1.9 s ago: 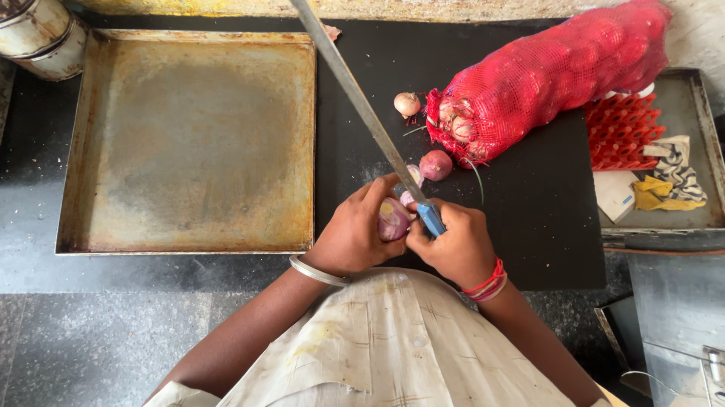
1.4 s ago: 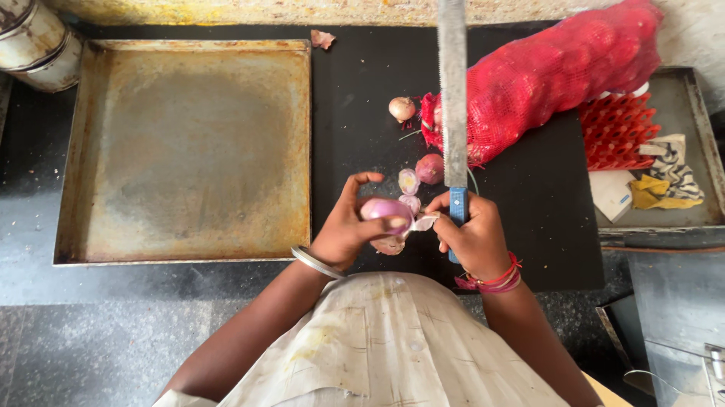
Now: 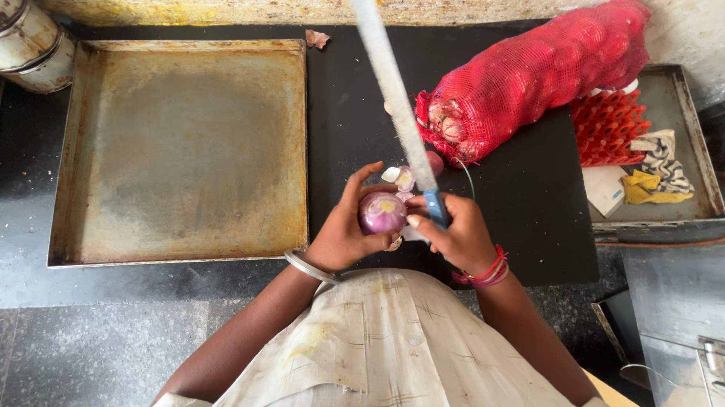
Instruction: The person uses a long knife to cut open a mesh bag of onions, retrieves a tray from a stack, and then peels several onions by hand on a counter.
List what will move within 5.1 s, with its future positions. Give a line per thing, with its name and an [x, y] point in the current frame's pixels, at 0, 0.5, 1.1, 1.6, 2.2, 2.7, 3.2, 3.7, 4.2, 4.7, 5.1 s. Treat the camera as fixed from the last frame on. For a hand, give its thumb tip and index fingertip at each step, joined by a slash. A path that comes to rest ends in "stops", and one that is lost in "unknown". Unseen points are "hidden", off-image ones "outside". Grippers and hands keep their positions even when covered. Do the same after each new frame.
long knife with blue handle: [401, 113] [379, 119] [375, 123] [484, 107] [386, 122] [419, 121] [398, 120] [363, 133] [436, 109] [489, 128] [485, 150]
large purple onion: [383, 214] [383, 219] [384, 224] [370, 213] [378, 214] [385, 214] [375, 208] [382, 218] [338, 192] [176, 148] [176, 148]
left hand: [395, 241]/[381, 163] [400, 245]/[385, 172] [400, 250]/[394, 201] [356, 215]/[384, 193] [392, 241]/[392, 182] [391, 238]/[394, 184] [393, 231]/[380, 185] [391, 245]/[379, 173] [349, 219]/[331, 139] [298, 160]/[259, 119] [428, 178]/[438, 151]
right hand: [414, 220]/[410, 207] [412, 216]/[412, 207] [407, 222]/[408, 206] [452, 186]/[452, 182] [400, 224]/[402, 199] [415, 210]/[414, 202] [414, 211]/[414, 203] [400, 234]/[402, 195] [431, 199]/[450, 175] [457, 206]/[456, 193] [466, 236]/[464, 221]

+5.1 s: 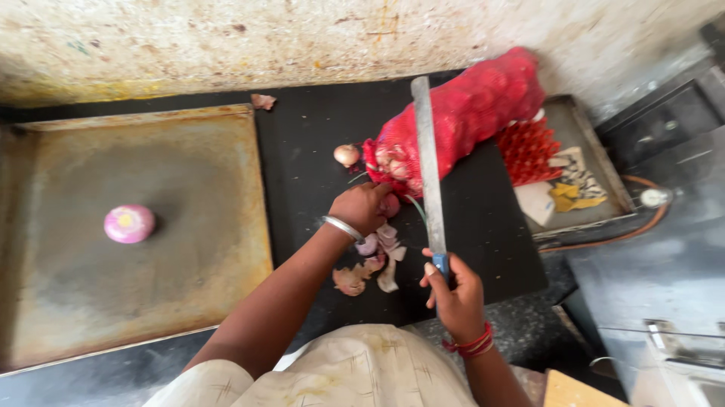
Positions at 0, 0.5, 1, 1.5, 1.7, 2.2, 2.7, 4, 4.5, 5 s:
long knife with blue handle: [431, 187] [451, 203] [464, 202] [404, 190] [407, 191] [392, 189] [413, 188] [401, 164] [293, 252] [282, 256]
dark red onion: [387, 205] [384, 207] [394, 206] [378, 237] [370, 238] [360, 247] [378, 250] [337, 232] [340, 244] [343, 247]
left hand: [385, 217]/[391, 192] [382, 212]/[384, 204] [396, 218]/[395, 194] [372, 214]/[383, 213] [364, 214]/[370, 209] [339, 202]/[344, 195] [366, 260]/[376, 230] [333, 232]/[354, 210] [312, 215]/[353, 244] [345, 242]/[343, 231]
right hand: [428, 266]/[423, 253] [434, 262]/[430, 253] [448, 264]/[445, 254] [382, 253]/[394, 251] [380, 249]/[391, 243] [364, 257]/[377, 240] [383, 267]/[401, 246] [381, 258]/[398, 244] [361, 297]/[380, 282] [362, 284]/[377, 275]

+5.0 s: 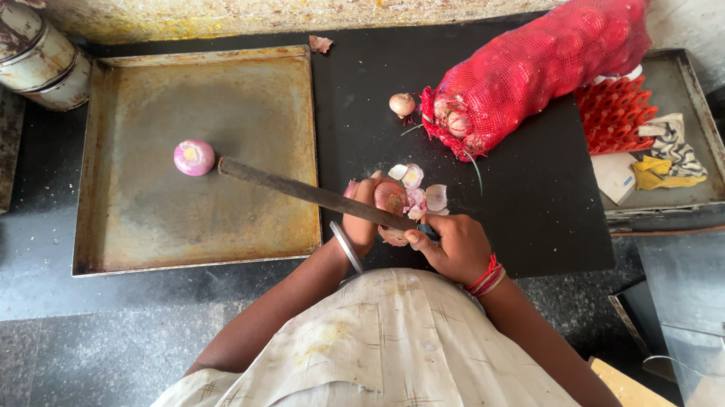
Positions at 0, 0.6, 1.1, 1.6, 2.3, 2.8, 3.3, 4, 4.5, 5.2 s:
long knife with blue handle: [328, 200] [331, 197] [363, 195] [404, 143] [329, 207] [349, 208] [330, 212] [326, 206] [345, 199] [417, 135]
dark red onion: [390, 198] [395, 189] [378, 186] [377, 201] [381, 194] [378, 193] [379, 194] [384, 198] [379, 198] [384, 195]
left hand: [392, 193]/[391, 183] [395, 186]/[392, 175] [360, 170]/[389, 186] [355, 179]/[386, 186] [375, 184]/[382, 182] [366, 178]/[377, 182] [365, 176]/[390, 188] [381, 200]/[387, 189] [352, 183]/[384, 192] [367, 187]/[372, 169]
right hand: [407, 236]/[422, 231] [409, 226]/[443, 224] [425, 220]/[453, 221] [455, 194]/[473, 214] [404, 233]/[430, 232] [418, 232]/[443, 231] [411, 239]/[430, 232] [404, 235]/[436, 234] [415, 229]/[446, 230] [454, 198]/[452, 243]

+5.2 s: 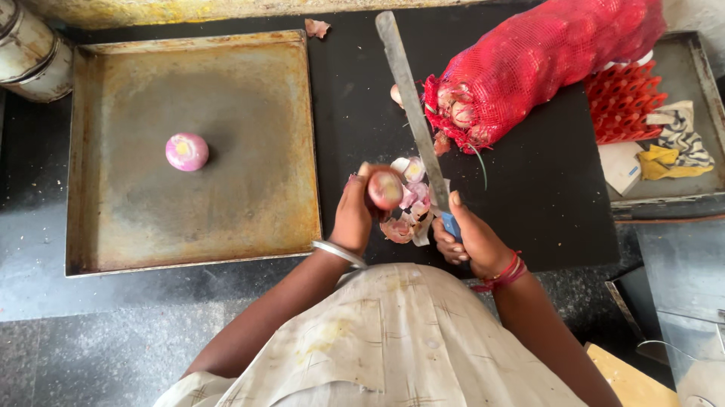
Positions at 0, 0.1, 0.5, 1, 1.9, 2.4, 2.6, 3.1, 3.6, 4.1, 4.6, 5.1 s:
long knife with blue handle: [419, 128] [422, 126] [422, 168] [422, 160] [327, 184] [354, 189] [349, 188] [338, 163] [387, 115] [354, 121] [366, 129] [479, 105]
dark red onion: [385, 190] [380, 178] [361, 181] [378, 193] [375, 185] [342, 171] [349, 177] [396, 209] [375, 194] [386, 192] [377, 181] [410, 197]
small pale onion: [398, 94] [398, 94] [397, 96] [388, 89] [377, 127] stops
left hand: [368, 183]/[372, 163] [363, 173]/[386, 164] [385, 189]/[372, 170] [362, 175]/[389, 181] [348, 161]/[385, 188] [319, 150]/[355, 173] [327, 159]/[360, 180] [371, 186]/[402, 207] [387, 188]/[398, 196] [396, 209]/[389, 197] [394, 207]/[381, 156] [408, 225]/[404, 165]
right hand: [458, 194]/[456, 240] [463, 189]/[455, 235] [434, 209]/[434, 223] [425, 225]/[428, 227] [403, 220]/[422, 224] [421, 216]/[450, 218] [422, 210]/[449, 215] [406, 189]/[436, 198] [433, 208]/[426, 233] [418, 213]/[418, 239] [428, 217]/[424, 241] [426, 215]/[426, 178]

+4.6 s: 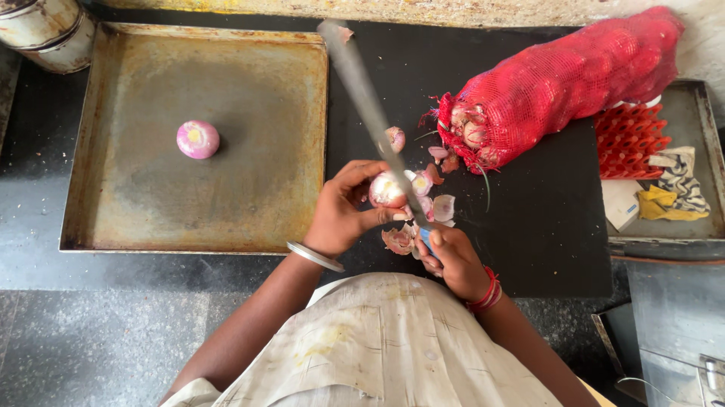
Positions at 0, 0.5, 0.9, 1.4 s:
long knife with blue handle: [383, 138] [498, 129] [440, 133] [377, 134]
dark red onion: [389, 190] [419, 210] [420, 208] [414, 213]
left hand: [402, 218]/[396, 166] [414, 237]/[417, 178] [419, 234]/[417, 182] [416, 239]/[415, 189]
right hand: [434, 231]/[426, 255] [432, 229]/[436, 193] [425, 229]/[439, 199] [422, 235]/[433, 230]

